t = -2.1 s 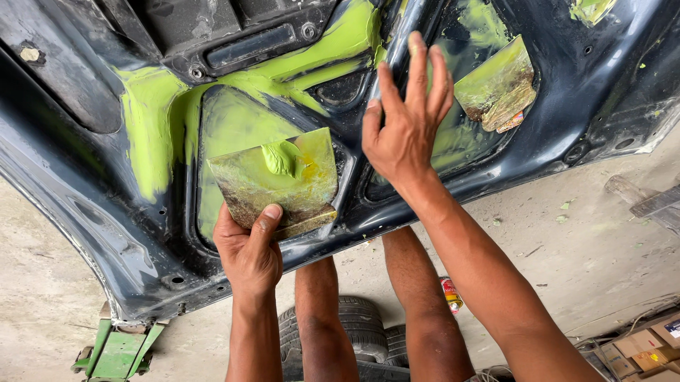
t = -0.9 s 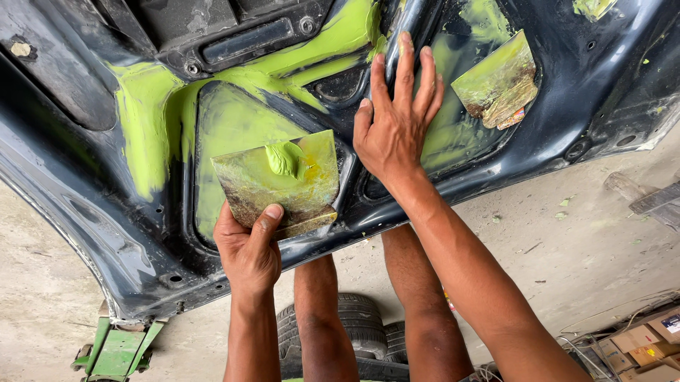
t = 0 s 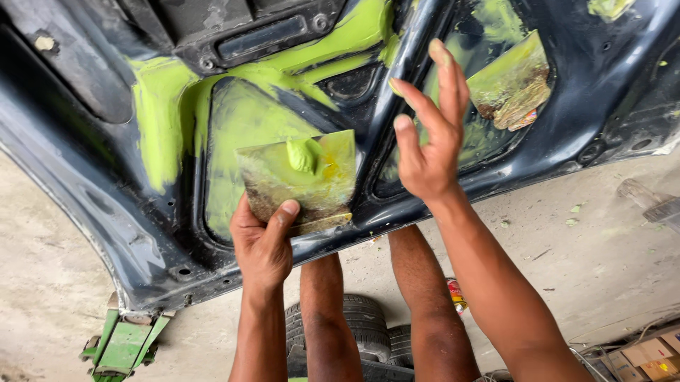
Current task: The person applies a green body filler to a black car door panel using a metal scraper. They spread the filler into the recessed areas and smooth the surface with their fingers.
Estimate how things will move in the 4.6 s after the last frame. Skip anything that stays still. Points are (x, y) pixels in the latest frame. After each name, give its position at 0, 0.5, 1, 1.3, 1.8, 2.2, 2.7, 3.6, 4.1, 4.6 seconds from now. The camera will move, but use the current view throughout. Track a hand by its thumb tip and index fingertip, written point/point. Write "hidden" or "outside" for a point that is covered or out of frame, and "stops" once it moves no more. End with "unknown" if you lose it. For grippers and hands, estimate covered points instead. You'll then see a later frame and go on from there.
wide metal scraper with a blob of green filler: (299, 183) (310, 171) (295, 154) (290, 159) (290, 161) (294, 164) (296, 166) (299, 171) stops
left hand: (290, 202)/(283, 187) (305, 193)/(300, 175) (290, 180)/(276, 162) (287, 184)/(273, 167) (286, 185)/(273, 171) (290, 187)/(279, 173) (292, 190)/(281, 174) (295, 194)/(284, 178) stops
right hand: (403, 119)/(391, 84) (342, 214)/(331, 165) (476, 33)/outside outside outside (414, 12)/outside (400, 23)/outside (421, 55)/(402, 11) outside (396, 38)/outside

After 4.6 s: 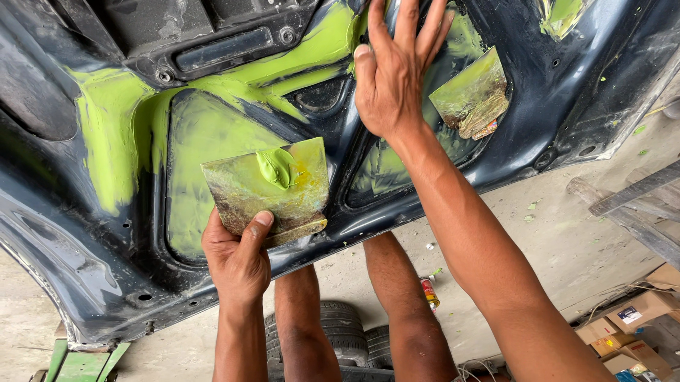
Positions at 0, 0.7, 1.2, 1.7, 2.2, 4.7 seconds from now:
wide metal scraper with a blob of green filler: (269, 191) (265, 188) (262, 192) (262, 195) (265, 188) (401, 162)
left hand: (264, 214)/(255, 200) (261, 213)/(251, 197) (259, 216)/(248, 201) (253, 217)/(245, 203) (260, 210)/(253, 190) (403, 185)/(389, 170)
right hand: (362, 54)/outside (398, 63)/(378, 22) (417, 9)/outside unknown

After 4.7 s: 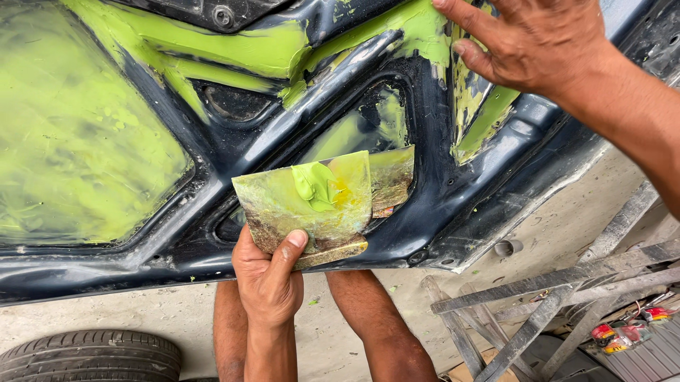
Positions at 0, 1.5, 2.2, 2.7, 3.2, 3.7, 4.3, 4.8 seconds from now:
wide metal scraper with a blob of green filler: (306, 208) (258, 212) (213, 204) (216, 203) (229, 204) (221, 195) (215, 194) (212, 200)
left hand: (298, 234)/(290, 211) (251, 240)/(241, 211) (203, 237)/(189, 199) (207, 237)/(191, 199) (221, 233)/(213, 209) (215, 224)/(208, 203) (210, 222)/(202, 203) (206, 229)/(199, 206)

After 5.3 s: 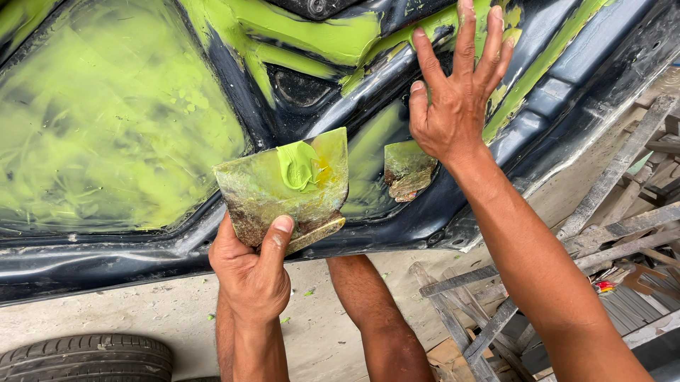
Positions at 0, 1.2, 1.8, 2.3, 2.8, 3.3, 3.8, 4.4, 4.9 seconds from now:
wide metal scraper with a blob of green filler: (286, 191) (283, 193) (285, 192) (278, 191) (262, 192) (223, 190) (224, 192) (242, 188) (243, 189)
left hand: (282, 217)/(271, 197) (281, 219)/(272, 201) (281, 218)/(272, 198) (275, 218)/(265, 197) (260, 220)/(249, 199) (226, 223)/(207, 197) (227, 227)/(204, 200) (247, 222)/(219, 192) (249, 222)/(222, 192)
right hand: (418, 82)/(412, 33) (425, 79)/(428, 30) (397, 89)/(395, 45) (372, 109)/(372, 63) (353, 121)/(361, 70) (324, 132)/(343, 80) (377, 114)/(384, 72) (401, 61)/(427, 14) (373, 78)/(392, 34)

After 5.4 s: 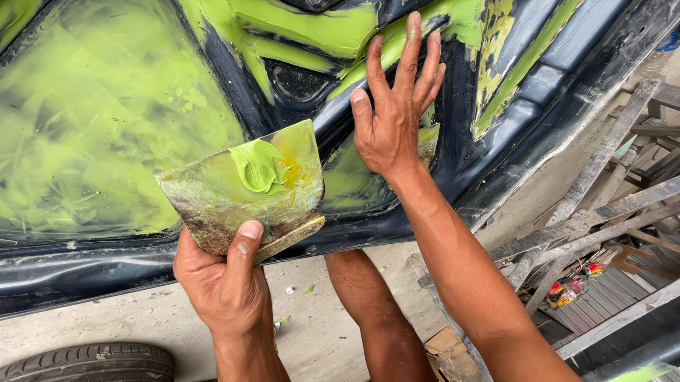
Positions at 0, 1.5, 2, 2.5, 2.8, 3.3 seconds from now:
wide metal scraper with a blob of green filler: (246, 191) (335, 219) (316, 213) (270, 199) stops
left hand: (252, 223)/(228, 198) (308, 234)/(307, 191) (295, 231)/(288, 191) (263, 231)/(240, 191) (261, 229)/(237, 190) (261, 229)/(236, 188)
right hand: (356, 91)/(369, 40) (422, 188)/(384, 130) (403, 216)/(375, 215) (420, 60)/(442, 8) (410, 58)/(427, 11) (390, 78)/(391, 37)

